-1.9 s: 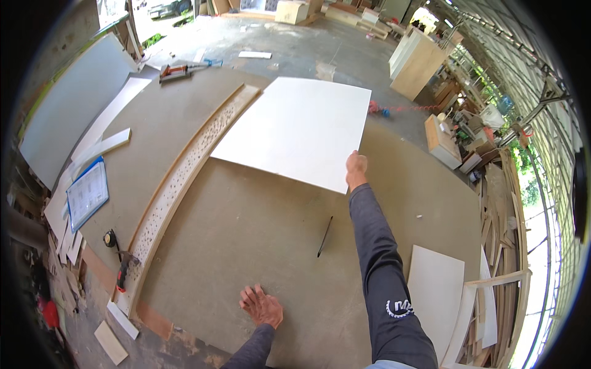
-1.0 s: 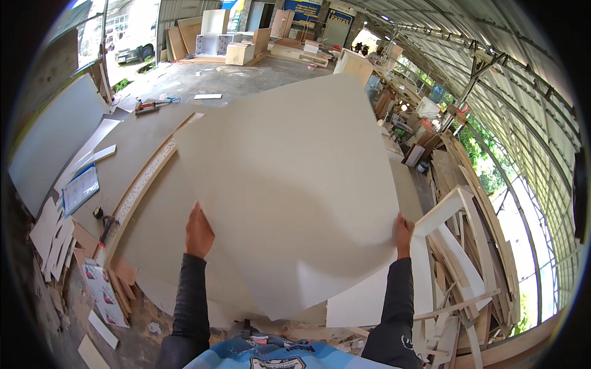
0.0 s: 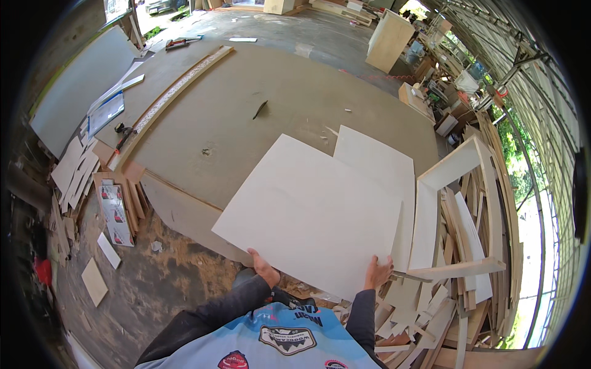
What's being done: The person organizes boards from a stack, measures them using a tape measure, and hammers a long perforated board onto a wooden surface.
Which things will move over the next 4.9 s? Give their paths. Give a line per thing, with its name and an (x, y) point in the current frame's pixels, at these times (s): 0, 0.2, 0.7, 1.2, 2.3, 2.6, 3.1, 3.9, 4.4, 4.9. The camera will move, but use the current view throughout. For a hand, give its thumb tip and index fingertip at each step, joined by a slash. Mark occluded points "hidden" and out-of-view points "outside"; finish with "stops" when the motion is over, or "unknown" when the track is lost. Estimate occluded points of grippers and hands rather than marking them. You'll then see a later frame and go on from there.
large white laminate sheet: (314, 214) (321, 213) (321, 211) (307, 207) (278, 185) stops
long perforated board: (164, 100) (164, 100) (164, 100) (164, 100) (164, 100) (164, 100) (164, 106) (155, 119) (156, 117) (159, 117)
claw hammer with red and black handle: (123, 139) (123, 139) (123, 139) (123, 139) (128, 136) (133, 133) (143, 172) (113, 140) (141, 163) (136, 152)
left hand: (249, 248)/(267, 242) (283, 253)/(295, 263) (274, 260)/(275, 270) (191, 246)/(198, 250) (102, 187)/(106, 188) (118, 153)/(120, 155) (144, 160)/(140, 141) (134, 162)/(144, 149) (134, 166)/(141, 157) (134, 168)/(142, 165)
right hand: (376, 258)/(389, 258) (378, 254)/(389, 251) (361, 269)/(372, 263) (254, 247)/(259, 236) (125, 149)/(137, 145) (135, 145)/(142, 148) (148, 184)/(156, 186) (122, 153)/(127, 158) (156, 166)/(151, 169) (151, 155)/(146, 160)

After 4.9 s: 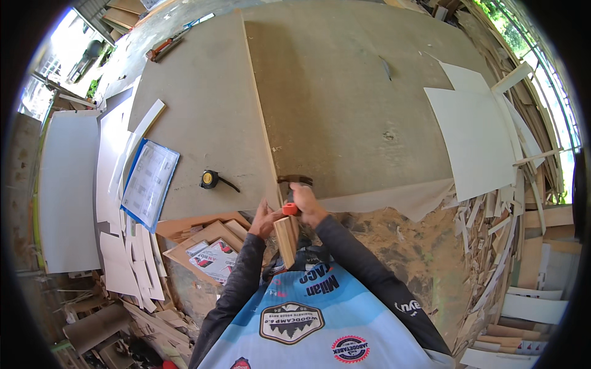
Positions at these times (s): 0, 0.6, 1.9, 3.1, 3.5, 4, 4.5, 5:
long perforated board: (262, 129) (257, 128) (252, 159) (248, 166) (245, 165) (249, 163) (242, 165) (263, 172)
claw hammer with red and black handle: (293, 192) (303, 184) (270, 161) (264, 152) (267, 154) (280, 161) (265, 161) (284, 114)
left hand: (283, 212)/(280, 200) (275, 212)/(271, 196) (253, 256)/(247, 229) (248, 293)/(244, 271) (245, 294)/(243, 270) (247, 295)/(245, 274) (244, 300)/(244, 278) (250, 326)/(246, 305)
right hand: (292, 181)/(289, 191) (292, 176)/(286, 185) (273, 156)/(269, 164) (271, 143)/(268, 153) (272, 146)/(267, 154) (277, 151)/(270, 159) (268, 153)/(266, 162) (292, 106)/(287, 115)

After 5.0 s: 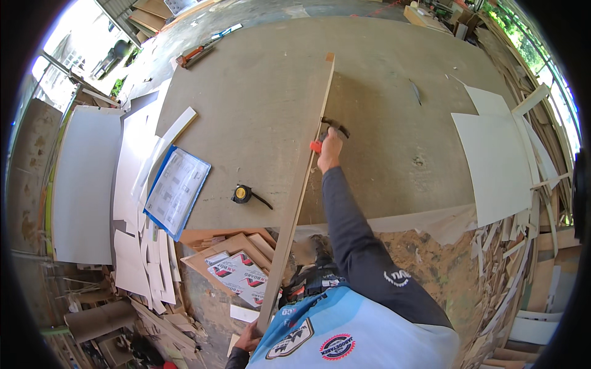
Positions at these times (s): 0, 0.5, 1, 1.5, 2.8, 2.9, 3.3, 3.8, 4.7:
long perforated board: (297, 189) (292, 187) (288, 186) (281, 169) (320, 126) (318, 128) (304, 132) (299, 123) (299, 123)
claw hammer with red and black handle: (326, 135) (320, 130) (331, 130) (335, 158) (409, 193) (403, 191) (400, 189) (402, 186) (389, 207)
black and yellow tape measure: (242, 194) (242, 194) (242, 194) (242, 194) (242, 194) (242, 194) (242, 194) (239, 197) (413, 157)
left hand: (268, 338)/(267, 317) (268, 339)/(266, 320) (265, 338)/(264, 319) (266, 286)/(268, 263) (344, 211)/(308, 195) (343, 211)/(308, 194) (328, 215)/(292, 198) (247, 201)/(226, 193) (408, 179)/(394, 164)
right hand: (331, 126)/(325, 134) (329, 123)/(325, 130) (327, 121)/(321, 128) (334, 154)/(332, 163) (409, 193)/(404, 199) (404, 191)/(400, 196) (399, 190)/(399, 194) (399, 187)/(405, 182) (399, 184)/(391, 156)

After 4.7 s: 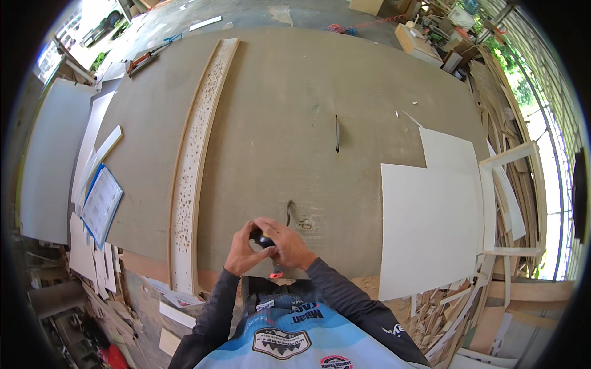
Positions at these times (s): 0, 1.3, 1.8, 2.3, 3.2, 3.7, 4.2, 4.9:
long perforated board: (192, 152) (195, 132) (198, 128) (197, 126) (196, 130) stops
black and yellow tape measure: (262, 239) (370, 148) stops
left hand: (275, 248)/(265, 228) (203, 137)/(205, 134) (202, 134)/(203, 131) (200, 133)/(201, 131) (195, 163)/(174, 147) (187, 241)/(160, 226) stops
right hand: (270, 248)/(259, 221) (366, 152)/(366, 148) stops

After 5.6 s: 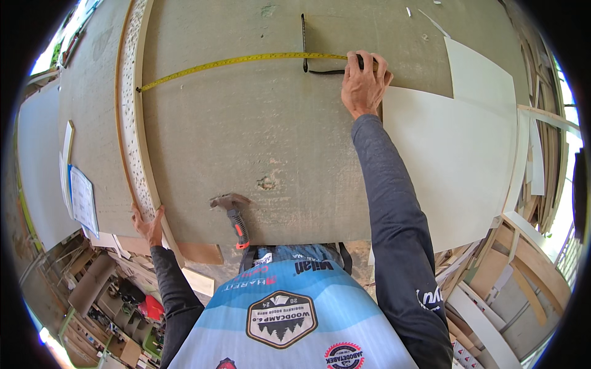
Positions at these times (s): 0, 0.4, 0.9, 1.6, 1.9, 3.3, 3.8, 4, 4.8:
long perforated board: (129, 92) (129, 91) (129, 93) (129, 92) (128, 92) (130, 98) (133, 118) (134, 125) (144, 123)
black and yellow tape measure: (359, 63) (360, 63) (360, 62) (359, 62) (359, 62) (360, 63) (362, 62) (369, 67) (126, 209)
left hand: (160, 209)/(133, 203) (160, 209)/(132, 203) (160, 209)/(132, 202) (160, 209)/(131, 202) (160, 209)/(131, 202) (161, 205)/(133, 202) (167, 202)/(135, 200) (170, 197)/(135, 197) (184, 186)/(148, 187)
right hand: (350, 67)/(351, 58) (350, 67)/(350, 57) (350, 67)/(350, 57) (349, 67)/(349, 57) (349, 66)/(349, 56) (351, 66)/(351, 57) (355, 66)/(354, 56) (363, 70)/(362, 61) (132, 215)/(125, 214)

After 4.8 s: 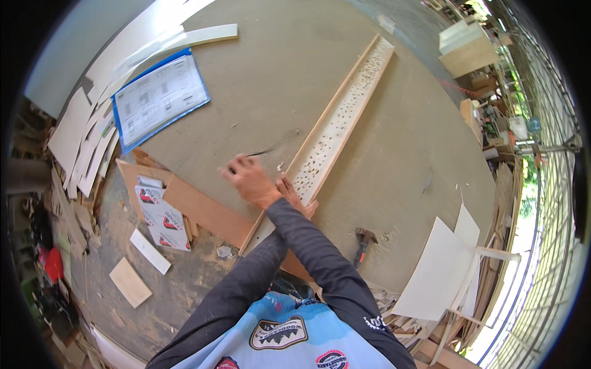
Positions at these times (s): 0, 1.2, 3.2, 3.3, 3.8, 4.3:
long perforated board: (332, 134) (338, 125) (339, 124) (337, 122) (341, 121) (339, 118)
claw hammer with red and black handle: (362, 247) (367, 181) (363, 117) (352, 118) (386, 92) (380, 74)
left hand: (315, 203)/(280, 175) (310, 206)/(284, 171) (312, 208)/(287, 172) (310, 208)/(285, 172) (308, 213)/(282, 177) (305, 214)/(279, 179)
right hand: (235, 180)/(225, 170) (359, 183)/(357, 188) (352, 125)/(359, 132) (346, 125)/(355, 129) (381, 93)/(380, 102) (374, 77)/(380, 85)

